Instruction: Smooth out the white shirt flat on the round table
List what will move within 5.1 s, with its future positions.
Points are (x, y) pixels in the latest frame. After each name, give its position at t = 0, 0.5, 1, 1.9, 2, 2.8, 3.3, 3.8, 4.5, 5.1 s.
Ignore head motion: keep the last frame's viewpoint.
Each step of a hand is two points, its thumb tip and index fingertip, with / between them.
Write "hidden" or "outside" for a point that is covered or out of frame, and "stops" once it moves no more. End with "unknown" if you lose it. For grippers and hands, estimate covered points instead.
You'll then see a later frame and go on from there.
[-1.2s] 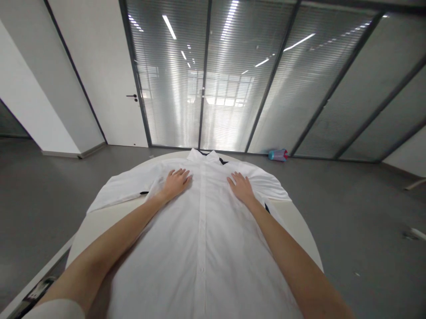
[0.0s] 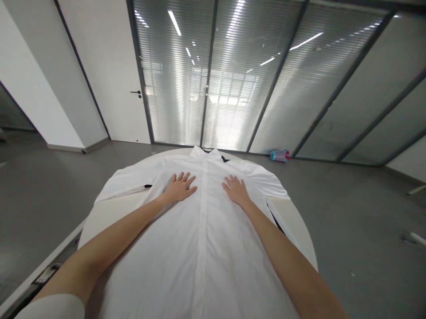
white button-up shirt: (202, 222) (203, 222) (203, 221) (203, 247) (202, 248) (196, 261) (200, 247) (201, 251) stops
right hand: (222, 184)/(225, 178) (223, 184)/(225, 179) (221, 185)/(225, 179) (278, 293)/(272, 266) (300, 307)/(295, 285) outside/(337, 300) outside/(326, 314) outside/(334, 317) outside/(331, 315) outside

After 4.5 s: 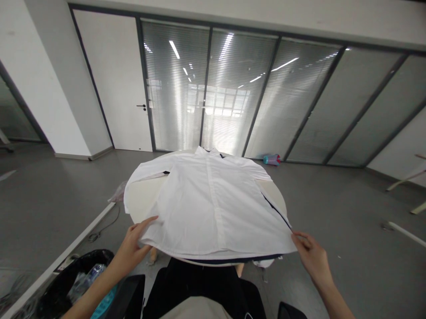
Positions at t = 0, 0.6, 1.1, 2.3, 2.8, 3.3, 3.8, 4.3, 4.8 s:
left hand: (151, 238)/(156, 219) (159, 245)/(165, 225) (150, 239)/(153, 230) (183, 160)/(185, 157) (200, 162)/(198, 157) (200, 162)/(198, 157) (184, 160)/(182, 156) (172, 160)/(169, 159) (194, 167)/(193, 163)
right hand: (292, 235)/(293, 234) (290, 231)/(292, 239) (289, 236)/(290, 243) (232, 167)/(234, 161) (230, 161)/(233, 159) (245, 166)/(247, 163) (239, 162)/(242, 159) (261, 171)/(267, 174) (239, 165)/(241, 164)

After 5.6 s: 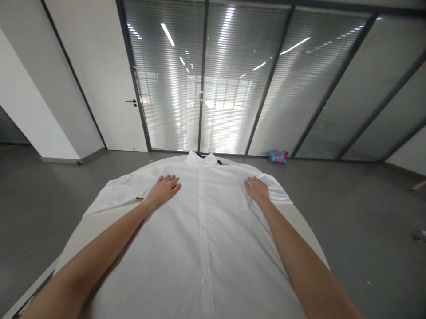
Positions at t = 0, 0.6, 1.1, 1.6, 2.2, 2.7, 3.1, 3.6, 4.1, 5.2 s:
left hand: (180, 185)/(180, 180) (179, 185)/(179, 180) (179, 185)/(179, 180) (179, 185)/(180, 180) (179, 185)/(179, 180) (179, 185)/(180, 181) (179, 185)/(180, 180) (180, 185)/(180, 180) (210, 212)/(213, 196) (161, 177)/(157, 173)
right hand: (246, 182)/(248, 178) (246, 182)/(248, 179) (246, 182)/(248, 179) (246, 182)/(248, 178) (246, 182)/(248, 179) (221, 184)/(225, 175) (230, 184)/(235, 177) (241, 183)/(247, 177) (242, 183)/(247, 177) unknown

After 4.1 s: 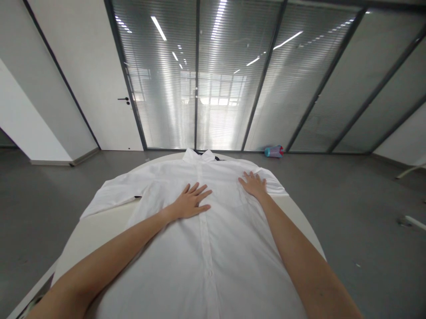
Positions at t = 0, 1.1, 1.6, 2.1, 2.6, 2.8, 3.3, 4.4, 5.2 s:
left hand: (210, 208)/(212, 192) (159, 176)/(155, 171) (159, 176)/(155, 172) (159, 176)/(155, 173) (159, 176)/(155, 173) (159, 176)/(155, 173) (159, 176)/(155, 172) (186, 187)/(186, 179) (186, 187)/(186, 179)

